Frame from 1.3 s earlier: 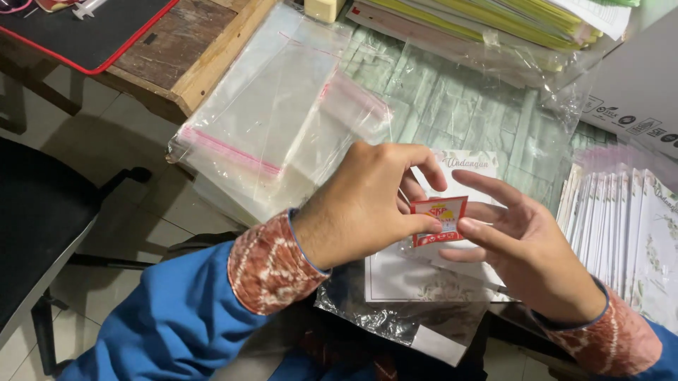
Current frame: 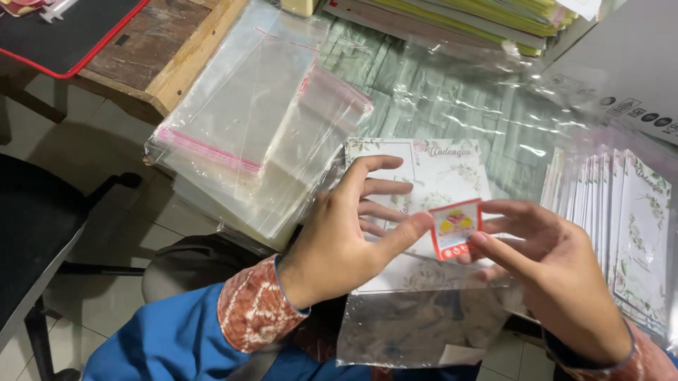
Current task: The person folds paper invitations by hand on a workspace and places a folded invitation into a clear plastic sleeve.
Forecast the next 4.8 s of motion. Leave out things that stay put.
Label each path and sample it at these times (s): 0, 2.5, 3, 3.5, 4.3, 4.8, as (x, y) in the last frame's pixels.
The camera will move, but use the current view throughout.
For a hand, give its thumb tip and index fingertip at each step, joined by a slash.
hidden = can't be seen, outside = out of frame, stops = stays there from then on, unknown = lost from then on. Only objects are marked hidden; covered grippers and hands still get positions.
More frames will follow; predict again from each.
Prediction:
clear plastic sleeve: hidden (297, 184) (313, 220) (393, 268) (426, 288) (392, 262)
left hand: (426, 226)/(400, 168) (300, 240)/(329, 210) (350, 298)/(354, 284) outside/(393, 364) (411, 218)/(414, 206) (369, 170)/(375, 170)

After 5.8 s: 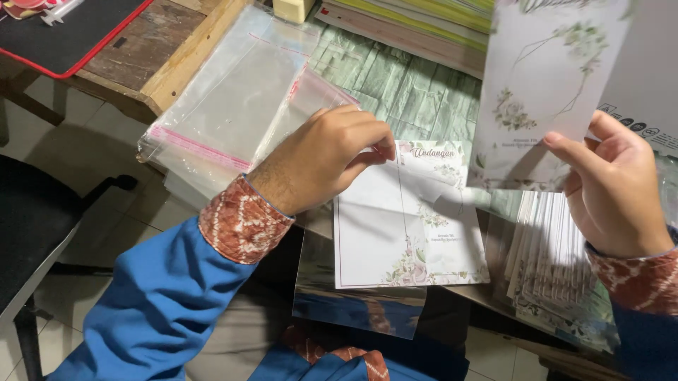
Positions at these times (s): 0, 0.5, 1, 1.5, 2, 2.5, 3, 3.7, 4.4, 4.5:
clear plastic sleeve: (371, 249) (379, 239) (388, 239) (393, 230) (390, 234) (389, 246) (394, 237) (392, 230) (402, 225) (404, 225)
folded floral invitation: (546, 79) (518, 40) (486, 54) (443, 82) (456, 76) (508, 45) (504, 40) (497, 63) (509, 72) (510, 72)
left hand: (380, 156)/(382, 160) (400, 142)/(406, 134) (419, 140)/(419, 136) (432, 128)/(430, 124) (428, 127)/(425, 125) (417, 150)/(419, 142) (420, 143)/(417, 136) (409, 138)/(416, 136) (415, 158)/(420, 136) (414, 156)/(419, 125)
right hand: (545, 141)/(548, 112) (515, 85)/(535, 79) (493, 92)/(499, 70) (468, 116)/(456, 111) (494, 101)/(481, 110) (536, 71)/(542, 78) (529, 65)/(535, 70) (527, 65)/(535, 72) (553, 64)/(561, 68) (553, 63)/(562, 64)

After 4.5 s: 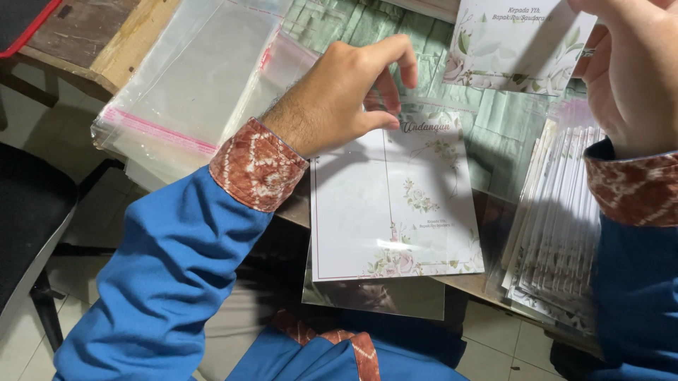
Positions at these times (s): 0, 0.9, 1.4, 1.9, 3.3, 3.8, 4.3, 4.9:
clear plastic sleeve: (387, 212) (394, 201) (394, 201) (393, 212) (406, 210) (413, 208) (421, 203) (417, 209)
folded floral invitation: (521, 21) (489, 20) (486, 21) (470, 28) hidden hidden (494, 25) (475, 34)
left hand: (399, 131)/(402, 94) (391, 106)/(407, 77) (387, 106)/(391, 98) (411, 113)/(409, 104) (424, 117)/(419, 109) (422, 117)/(419, 108) (426, 114)/(423, 100) (433, 118)/(426, 101)
right hand: (574, 6)/(586, 7) (534, 4)/outside (530, 8)/outside (503, 32)/(512, 32) unknown

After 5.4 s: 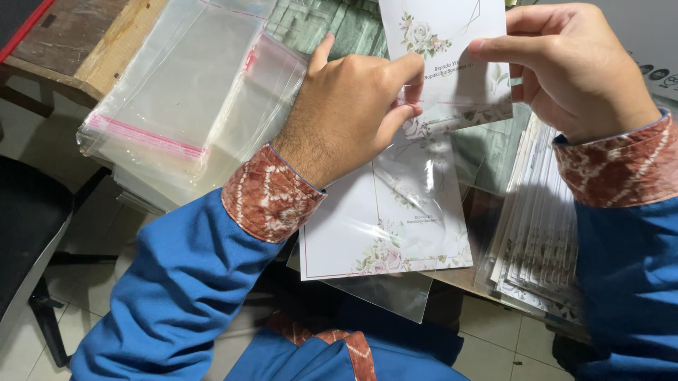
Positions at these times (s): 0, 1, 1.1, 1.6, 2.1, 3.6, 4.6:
clear plastic sleeve: (397, 206) (403, 178) (396, 174) (381, 192) (382, 199) (393, 200) (389, 186)
folded floral invitation: (447, 32) (446, 24) (446, 24) (443, 43) (398, 131) (421, 175) (402, 177)
left hand: (417, 114)/(404, 97) (397, 74)/outside (390, 94)/(344, 28) (398, 128)/(384, 54) (403, 120)/(388, 51) (367, 43)/(355, 28) (398, 131)/(385, 83)
right hand: (468, 47)/(471, 48) (473, 45)/(495, 47) (475, 45)/(493, 49) (507, 10)/outside (474, 49)/(472, 41) (479, 90)/(470, 96) (469, 79)/(447, 95)

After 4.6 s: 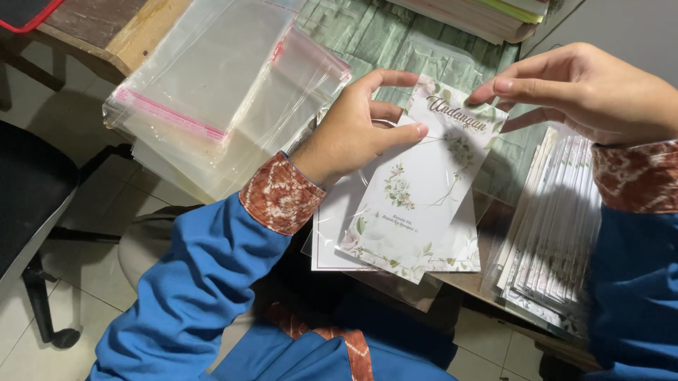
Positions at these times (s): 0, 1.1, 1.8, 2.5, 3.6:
clear plastic sleeve: (408, 185) (432, 118) outside outside hidden
folded floral invitation: (422, 178) (432, 118) outside outside hidden
left hand: (425, 131)/(415, 84) (316, 55)/outside outside outside (385, 300)/(410, 272)
right hand: (498, 88)/(473, 102) (620, 88)/(600, 86) outside outside (587, 358)/(577, 355)

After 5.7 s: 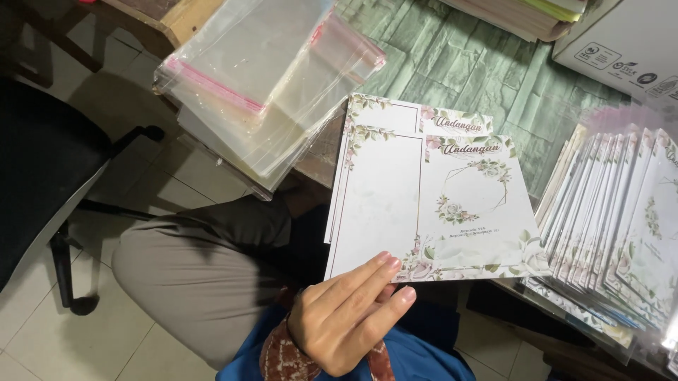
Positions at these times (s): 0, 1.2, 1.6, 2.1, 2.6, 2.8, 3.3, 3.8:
floral invitation sheet with blue inner corners: (422, 203) (446, 304) (462, 314) (453, 321) (448, 333) (445, 334) (435, 337) (432, 339)
left hand: (396, 281)/(408, 288) (340, 230)/(393, 188) (374, 300)/(389, 275) (466, 336)/(459, 284) (459, 306)/(466, 272) (457, 303)/(463, 274) (438, 307)/(446, 279) (431, 310)/(440, 281)
right hand: outside/(604, 233) outside/(506, 375) (551, 356)/(558, 362) (466, 313)/(492, 292) (495, 287)/(493, 277) (495, 287)/(492, 278) (482, 286)/(474, 279) (477, 289)/(469, 283)

